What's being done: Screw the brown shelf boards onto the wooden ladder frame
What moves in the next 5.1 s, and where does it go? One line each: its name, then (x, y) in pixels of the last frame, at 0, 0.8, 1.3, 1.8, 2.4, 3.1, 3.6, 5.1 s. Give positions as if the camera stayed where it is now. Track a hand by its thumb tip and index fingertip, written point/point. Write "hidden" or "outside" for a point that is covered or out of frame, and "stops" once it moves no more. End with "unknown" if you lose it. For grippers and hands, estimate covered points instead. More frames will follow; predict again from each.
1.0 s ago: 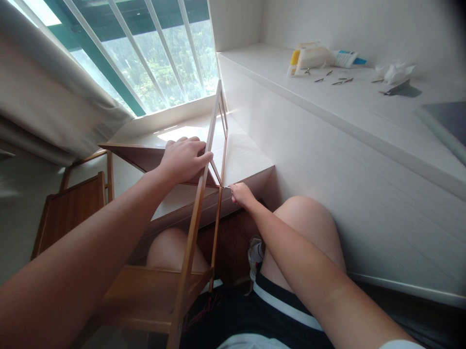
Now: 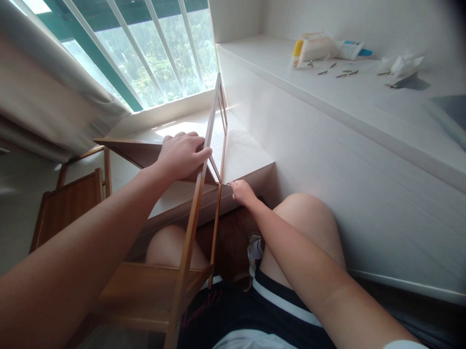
left hand: (208, 149)/(200, 157) (205, 148)/(197, 157) (207, 149)/(197, 156) (207, 149)/(197, 157) (204, 148)/(194, 157) stops

